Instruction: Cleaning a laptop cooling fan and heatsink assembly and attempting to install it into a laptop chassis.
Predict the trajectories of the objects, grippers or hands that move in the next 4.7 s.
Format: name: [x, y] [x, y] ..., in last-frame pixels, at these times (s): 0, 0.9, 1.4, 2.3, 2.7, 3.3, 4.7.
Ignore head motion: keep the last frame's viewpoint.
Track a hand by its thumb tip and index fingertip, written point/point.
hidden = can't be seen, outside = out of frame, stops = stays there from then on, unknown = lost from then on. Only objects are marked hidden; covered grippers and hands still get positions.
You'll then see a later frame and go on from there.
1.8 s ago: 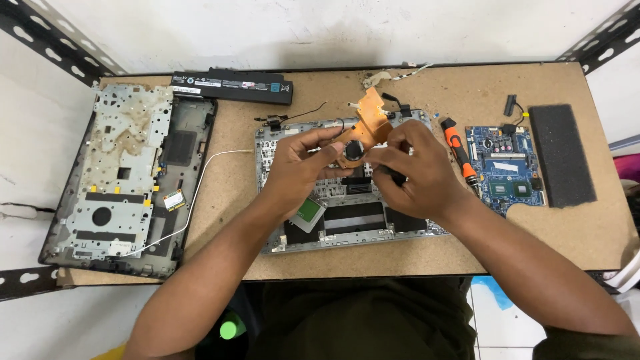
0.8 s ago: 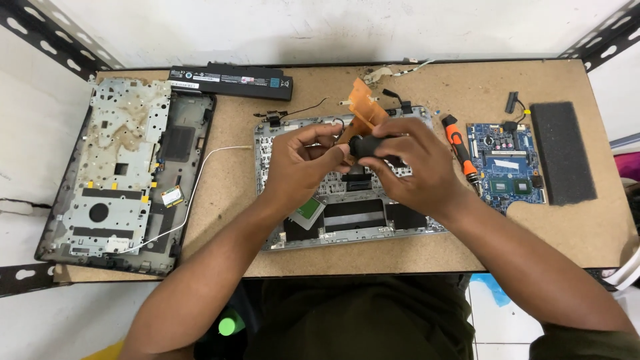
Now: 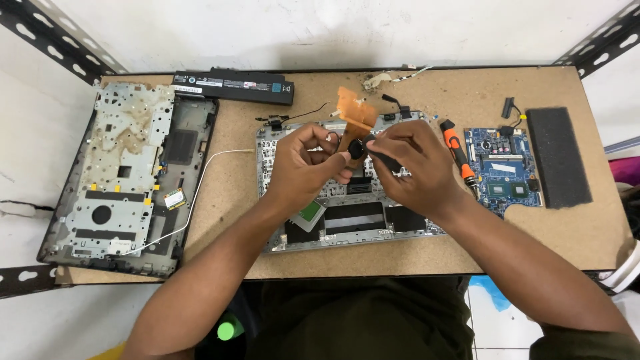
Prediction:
small black foam sponge: [382, 155] [378, 152] [371, 151] [371, 151] [373, 150] [373, 144] [371, 150]
left hand: [349, 156]/[341, 146] [353, 159]/[342, 152] [350, 156]/[339, 143] [355, 159]/[342, 143] [357, 160]/[343, 147] [361, 163]/[342, 146] [357, 170]/[342, 149]
right hand: [376, 145]/[368, 143] [377, 149]/[360, 157] [366, 154]/[365, 150] [373, 149]/[368, 154] [378, 153]/[368, 160] [381, 149]/[370, 152] [386, 154]/[374, 160]

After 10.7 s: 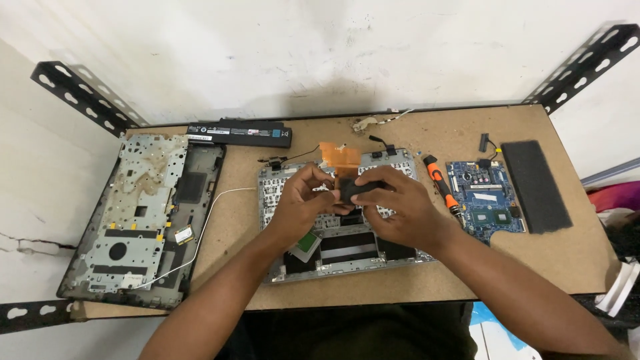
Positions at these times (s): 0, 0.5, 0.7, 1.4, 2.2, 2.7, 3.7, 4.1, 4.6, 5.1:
right hand: [367, 194]/[353, 202] [369, 190]/[351, 197] [379, 187]/[363, 194] [374, 188]/[357, 193] [375, 192]/[358, 201] [382, 186]/[365, 194] [369, 193]/[354, 200] [368, 197]/[355, 202] [374, 186]/[360, 193] [378, 183]/[365, 188]

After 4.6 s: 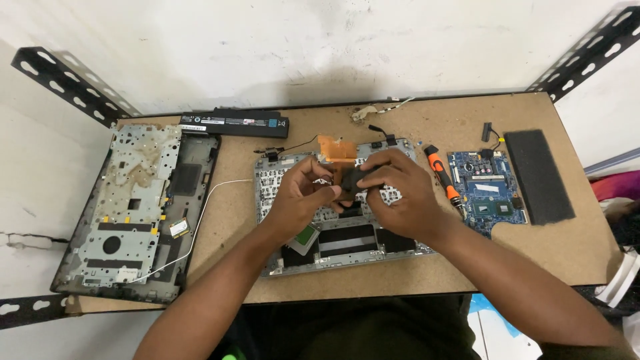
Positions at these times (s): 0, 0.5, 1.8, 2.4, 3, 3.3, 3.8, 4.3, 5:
small black foam sponge: [359, 179] [364, 174] [363, 177] [366, 191] [363, 182] [366, 180] [367, 180] [368, 186] [366, 187]
right hand: [374, 177]/[359, 184] [379, 174]/[364, 180] [378, 175]/[365, 184] [373, 191]/[359, 195] [371, 180]/[357, 175] [371, 180]/[360, 171] [369, 179]/[359, 168] [361, 189]/[356, 180] [361, 190]/[353, 178]

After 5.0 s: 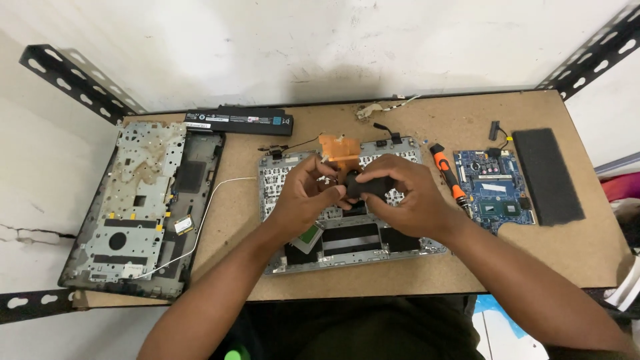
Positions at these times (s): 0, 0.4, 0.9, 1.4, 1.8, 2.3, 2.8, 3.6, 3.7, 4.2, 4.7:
copper heatsink and fan assembly: [344, 163] [345, 163] [346, 163] [347, 164] [347, 163] [346, 163] [346, 161] [348, 160] [349, 161] [357, 167] [362, 173]
small black foam sponge: [370, 186] [371, 186] [371, 186] [372, 187] [373, 183] [370, 185] [367, 184] [404, 164] [400, 160] [396, 149] [396, 161]
left hand: [343, 189]/[335, 178] [341, 189]/[334, 180] [342, 188]/[335, 180] [341, 186]/[333, 181] [343, 188]/[335, 181] [341, 188]/[332, 180] [343, 187]/[335, 180] [343, 185]/[338, 174] [342, 185]/[337, 174] [344, 185]/[343, 176] [347, 190]/[348, 178]
right hand: [365, 189]/[357, 177] [366, 191]/[358, 179] [366, 192]/[360, 177] [366, 193]/[361, 179] [371, 188]/[364, 175] [368, 190]/[360, 178] [365, 188]/[359, 172] [394, 162]/[397, 150] [391, 160]/[393, 147] [390, 153]/[390, 134] [374, 175]/[379, 149]

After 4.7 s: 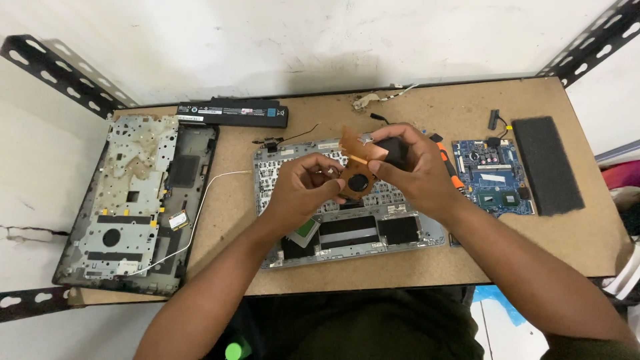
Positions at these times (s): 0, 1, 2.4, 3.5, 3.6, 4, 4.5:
copper heatsink and fan assembly: [359, 165] [361, 156] [350, 148] [353, 167] [354, 167] [353, 177] [354, 181]
small black foam sponge: [394, 152] [399, 150] [394, 162] [399, 170] [399, 168] [395, 168] [394, 171]
left hand: [344, 182]/[345, 170] [344, 182]/[348, 179] [334, 170]/[339, 163] [316, 151]/[334, 166] [320, 155]/[335, 160] [347, 184]/[345, 146] [351, 192]/[351, 151]
right hand: [371, 167]/[377, 140] [374, 156]/[385, 139] [380, 160]/[372, 146] [370, 159]/[370, 157] [372, 159]/[372, 161] [368, 170]/[366, 169] [367, 173]/[366, 170]

